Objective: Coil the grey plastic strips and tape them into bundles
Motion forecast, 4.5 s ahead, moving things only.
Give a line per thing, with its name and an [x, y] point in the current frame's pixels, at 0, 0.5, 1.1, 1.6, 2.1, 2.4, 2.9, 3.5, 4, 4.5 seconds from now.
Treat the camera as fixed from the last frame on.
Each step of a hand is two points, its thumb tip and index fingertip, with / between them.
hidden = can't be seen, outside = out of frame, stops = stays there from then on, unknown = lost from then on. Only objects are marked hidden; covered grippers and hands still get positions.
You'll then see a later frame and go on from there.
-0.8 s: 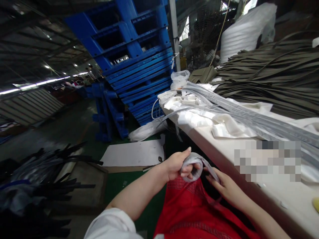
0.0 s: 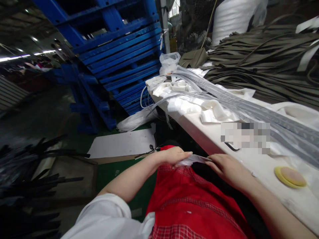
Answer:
grey plastic-wrapped strip: [189, 160] [204, 162] [220, 206] [217, 208] [214, 207] [215, 209] [214, 207] [212, 204] [212, 205] [218, 215]
white paper band: hidden hidden outside outside outside [263, 230] [235, 229] [233, 227] [223, 211] [226, 206]
left hand: [194, 153]/[184, 167] [195, 142]/[208, 162] [220, 192]/[226, 194] [225, 196]/[220, 203] [224, 192]/[225, 200] [225, 190]/[226, 201] [223, 190]/[226, 200] [219, 187]/[221, 196] [221, 190]/[222, 197] [228, 206]/[222, 209]
right hand: [206, 163]/[207, 167] [208, 164]/[201, 167] [222, 211]/[217, 207] [240, 209]/[236, 198] outside outside outside/[248, 234] outside/[235, 226] [233, 233]/[225, 218] [234, 194]/[230, 208]

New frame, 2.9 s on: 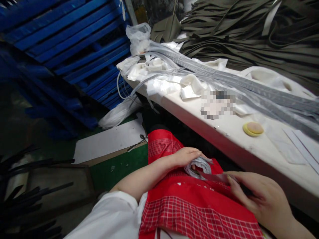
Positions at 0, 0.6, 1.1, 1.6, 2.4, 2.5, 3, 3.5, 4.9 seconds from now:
grey plastic-wrapped strip: [198, 168] [197, 167] [197, 167] [202, 173] [202, 170] [203, 170] [205, 174] [199, 167] [224, 160]
white paper band: [213, 177] [211, 176] [204, 168] [207, 164] [205, 162] [205, 161] [207, 167] [203, 158] [228, 157]
left hand: [204, 153]/[208, 160] [201, 151]/[204, 159] [203, 154]/[205, 159] [209, 164]/[205, 167] [203, 158]/[203, 161] [203, 158]/[202, 161] [206, 163]/[203, 158] [210, 165]/[208, 165] [232, 156]/[228, 153]
right hand: [228, 182]/[223, 178] [220, 187]/[213, 175] [212, 181]/[207, 173] [212, 154]/[211, 165] [207, 153]/[205, 159] [208, 154]/[207, 160] [206, 163]/[210, 165] [211, 163]/[208, 165] outside

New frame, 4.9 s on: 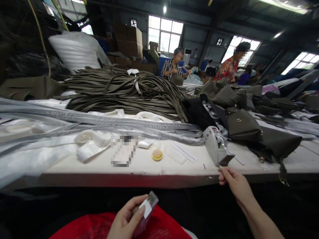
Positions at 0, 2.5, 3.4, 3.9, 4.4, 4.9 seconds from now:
grey plastic-wrapped strip: hidden hidden hidden outside outside [106, 217]
left hand: [147, 204]/[149, 196] [130, 191]/[132, 185] unknown
right hand: [219, 168]/[218, 172] [198, 131]/[197, 131] unknown

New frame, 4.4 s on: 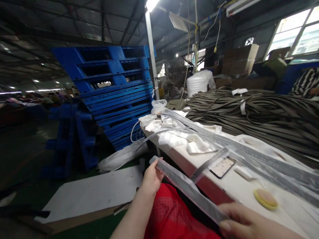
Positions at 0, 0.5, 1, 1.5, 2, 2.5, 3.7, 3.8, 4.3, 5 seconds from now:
grey plastic-wrapped strip: [187, 186] [199, 202] [191, 194] [189, 201] [184, 224] [188, 210] [185, 197] [192, 191] [183, 181] [183, 181]
left hand: [157, 162]/[161, 161] [205, 211]/[208, 222] [190, 203]/[190, 211] [190, 203]/[191, 214] [185, 229]/outside [191, 226]/outside [180, 180]/[186, 178] [187, 196]/[194, 197] [175, 173]/[190, 178] [176, 169]/[193, 184]
right hand: [221, 227]/[219, 231] [194, 184]/[191, 181] [193, 184]/[192, 188] [190, 193]/[195, 208] [188, 223]/[190, 234] [186, 232]/[184, 235] [190, 214]/[195, 227] [197, 187]/[199, 198] [179, 212]/[182, 225] [181, 201]/[179, 204]

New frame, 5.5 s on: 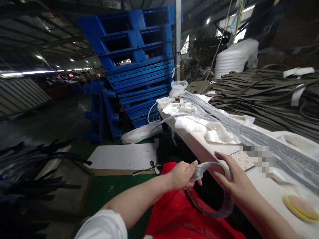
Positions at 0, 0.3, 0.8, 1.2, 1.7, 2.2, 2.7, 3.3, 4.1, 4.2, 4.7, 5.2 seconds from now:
grey plastic-wrapped strip: [207, 169] [199, 163] [206, 163] [183, 149] [176, 143] [178, 129] [217, 173] [216, 172] [223, 227] [220, 228] [228, 233] [228, 231]
left hand: [196, 161]/[201, 186] [192, 146]/[210, 172] [197, 158]/[194, 176] [179, 133]/[186, 151] [173, 126]/[181, 140] [169, 114]/[181, 116] [217, 173]/[206, 180] [209, 157]/[223, 168] [223, 204]/[226, 214] [225, 208]/[225, 218] [236, 219]/[239, 232] [235, 215]/[238, 227]
right hand: [213, 170]/[213, 154] [196, 180]/[191, 181] [217, 172]/[211, 172] unknown

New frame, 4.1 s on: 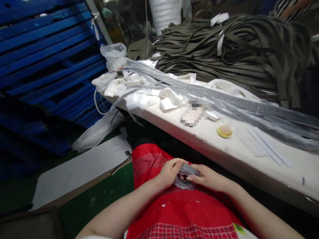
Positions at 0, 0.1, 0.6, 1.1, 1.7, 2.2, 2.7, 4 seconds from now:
white paper band: hidden hidden [261, 141] [258, 135] [253, 140] [252, 143] [252, 141] [296, 122]
left hand: [183, 162]/[187, 165] [184, 164]/[187, 169] [193, 167]/[196, 173] stops
right hand: [187, 180]/[185, 179] [187, 181]/[185, 180] [229, 147]/[227, 146] [265, 143]/[262, 147] [265, 144]/[264, 143] [262, 147]/[259, 147] [261, 146]/[258, 148] [306, 132]/[300, 128]

